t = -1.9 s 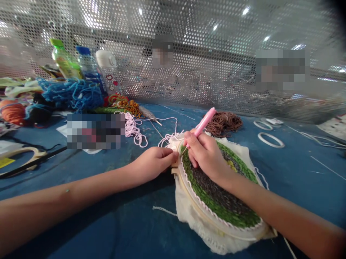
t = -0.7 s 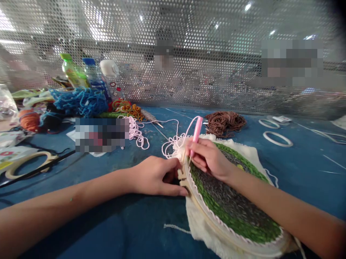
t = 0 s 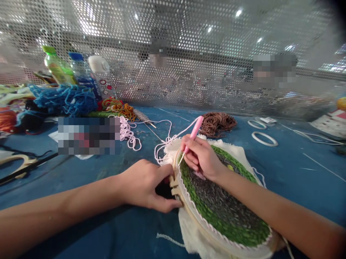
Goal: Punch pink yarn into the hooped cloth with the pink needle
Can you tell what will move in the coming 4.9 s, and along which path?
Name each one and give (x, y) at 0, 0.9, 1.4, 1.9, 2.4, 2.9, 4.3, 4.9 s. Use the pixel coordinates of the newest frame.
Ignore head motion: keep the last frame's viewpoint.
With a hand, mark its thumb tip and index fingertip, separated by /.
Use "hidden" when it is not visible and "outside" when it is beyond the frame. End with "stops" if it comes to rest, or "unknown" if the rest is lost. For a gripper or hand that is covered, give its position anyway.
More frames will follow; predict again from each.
pink punch needle: (194, 134) (195, 133) (194, 133) (180, 142) (191, 133) (189, 133) (190, 132) (196, 132)
right hand: (183, 140)/(184, 152) (185, 137)/(185, 149) (184, 136)/(185, 149) (171, 152)/(178, 163) (180, 137)/(183, 150) (181, 136)/(183, 147) (181, 137)/(182, 149) (188, 132)/(188, 143)

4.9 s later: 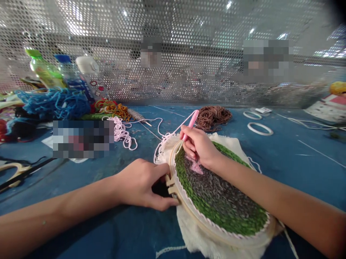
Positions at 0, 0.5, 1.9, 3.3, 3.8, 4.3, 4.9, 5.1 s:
pink punch needle: (190, 126) (188, 126) (184, 131) (179, 132) (181, 129) (181, 129) (185, 130) (186, 129)
pale pink yarn: (122, 132) (119, 129) (114, 123) (122, 132) stops
left hand: (175, 203)/(166, 184) (165, 131)/(166, 141) (166, 142)/(156, 151) (171, 207)/(166, 188) (170, 209)/(166, 191) (170, 212)/(166, 193) stops
right hand: (182, 126)/(183, 138) (178, 130)/(180, 141) (173, 136)/(175, 149) (169, 138)/(168, 149) (176, 131)/(177, 143) stops

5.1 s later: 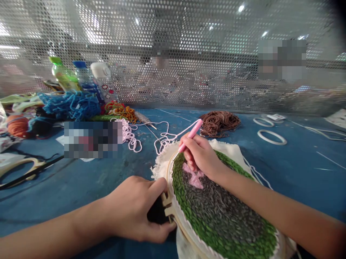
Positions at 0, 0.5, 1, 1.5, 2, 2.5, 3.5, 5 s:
pink punch needle: (191, 135) (183, 141) (194, 135) (191, 136) (194, 134) (191, 134) (182, 141) (184, 134)
embroidery hoop with stitched cloth: (222, 206) (222, 207) (221, 210) (220, 210) (219, 209) (220, 208) (224, 213) (225, 217)
left hand: (170, 222)/(167, 201) (171, 224)/(166, 202) (171, 228)/(167, 204) (172, 229)/(166, 204) (174, 232)/(168, 204) (173, 234)/(166, 207) (172, 230)/(165, 206) (172, 240)/(165, 221)
right hand: (182, 137)/(182, 148) (173, 148)/(176, 157) (185, 136)/(185, 146) (183, 139)/(184, 146) (186, 136)/(186, 144) (182, 136)/(184, 145) (174, 147)/(179, 158) (175, 139)/(179, 150)

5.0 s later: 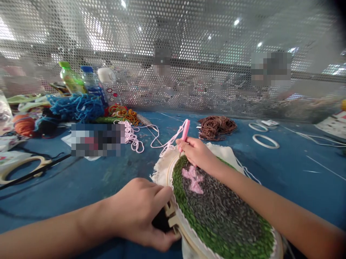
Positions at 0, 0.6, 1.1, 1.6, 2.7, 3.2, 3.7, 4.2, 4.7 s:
pink punch needle: (184, 135) (184, 140) (165, 166) (165, 161) (186, 151) (191, 163) (208, 180) (202, 178) (199, 182)
embroidery hoop with stitched cloth: (221, 209) (227, 208) (197, 181) (196, 181) (199, 174) (198, 172) (195, 174) stops
left hand: (174, 231)/(167, 214) (186, 232)/(176, 240) (178, 229)/(202, 225) (157, 180)/(153, 179) (165, 162)/(159, 179) (166, 145)/(155, 155) (162, 148)/(151, 157) stops
right hand: (176, 140)/(180, 151) (175, 145)/(180, 153) (161, 179)/(162, 186) (158, 175)/(156, 179) (172, 164)/(173, 171) (174, 172)/(178, 181) (179, 182)/(179, 186) (174, 182)/(179, 190) (172, 183)/(171, 186)

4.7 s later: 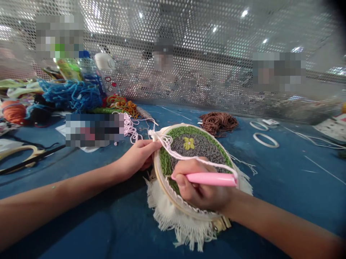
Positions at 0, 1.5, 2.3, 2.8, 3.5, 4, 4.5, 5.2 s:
pink punch needle: (204, 178) (200, 159) (169, 158) (203, 159) (175, 159) (207, 152) (206, 163) (203, 179)
embroidery hoop with stitched cloth: (196, 170) (198, 170) (199, 172) (200, 173) (202, 175) (203, 177) (201, 178) (200, 185)
right hand: (174, 178)/(173, 181) (175, 169)/(176, 173) (159, 170)/(166, 177) (180, 148)/(185, 171) (159, 157)/(168, 169) (184, 144)/(188, 162) (176, 153)/(182, 170) (169, 169)/(185, 185)

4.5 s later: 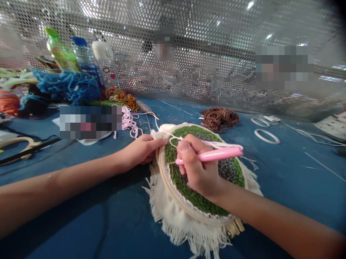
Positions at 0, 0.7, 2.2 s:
pink punch needle: (210, 155) (207, 171) (188, 152)
left hand: (169, 140)/(154, 150) (170, 141)/(158, 152) (168, 145)/(162, 152)
right hand: (178, 145)/(184, 163) (171, 161)/(187, 178) (161, 149)/(170, 165)

